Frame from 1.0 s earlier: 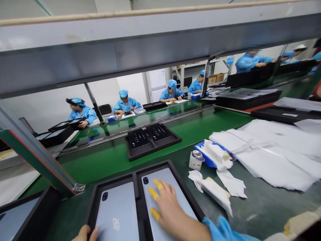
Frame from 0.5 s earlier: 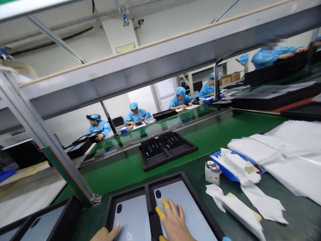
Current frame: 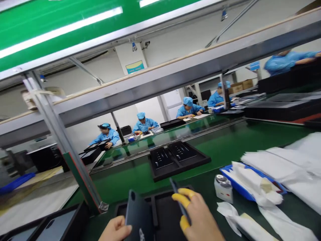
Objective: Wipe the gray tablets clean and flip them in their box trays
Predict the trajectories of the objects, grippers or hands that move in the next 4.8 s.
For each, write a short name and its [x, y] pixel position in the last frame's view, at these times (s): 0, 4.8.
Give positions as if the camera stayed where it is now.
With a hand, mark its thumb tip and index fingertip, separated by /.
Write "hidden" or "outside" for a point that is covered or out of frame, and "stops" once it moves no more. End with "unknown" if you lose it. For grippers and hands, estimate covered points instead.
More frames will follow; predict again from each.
gray tablet: [181, 203] [198, 209]
right hand: [188, 219]/[173, 196] [198, 185]/[199, 185]

